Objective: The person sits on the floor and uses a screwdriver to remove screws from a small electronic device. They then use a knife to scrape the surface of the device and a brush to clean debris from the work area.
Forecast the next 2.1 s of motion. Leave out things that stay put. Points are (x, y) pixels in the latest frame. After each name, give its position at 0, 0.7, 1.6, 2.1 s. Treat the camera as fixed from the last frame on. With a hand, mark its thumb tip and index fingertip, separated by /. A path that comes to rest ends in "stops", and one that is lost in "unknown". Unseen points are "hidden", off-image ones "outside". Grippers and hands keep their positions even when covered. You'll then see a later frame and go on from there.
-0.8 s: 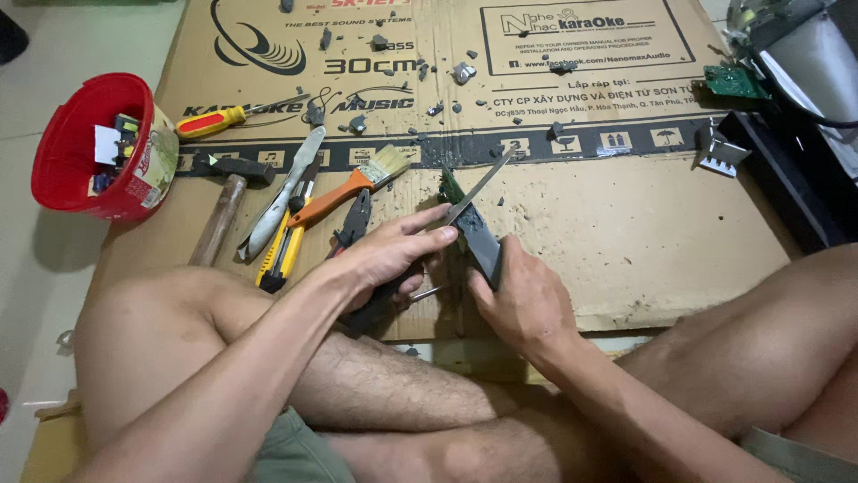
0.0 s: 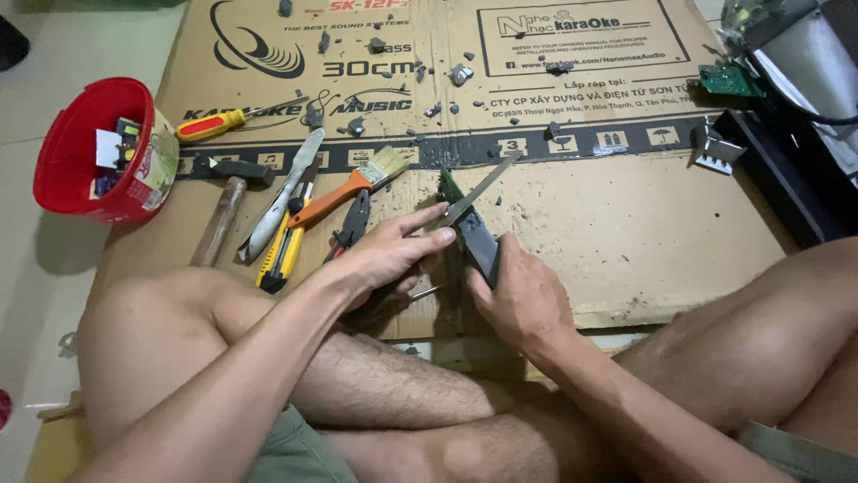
large knife with black handle: (440, 227) (358, 192) (328, 210) (328, 210)
wooden-handled screwdriver: (414, 297) (414, 297) (396, 235) hidden
left hand: (451, 237)/(444, 208) (367, 216)/(350, 174) (411, 259)/(399, 260) (451, 264)/(464, 253)

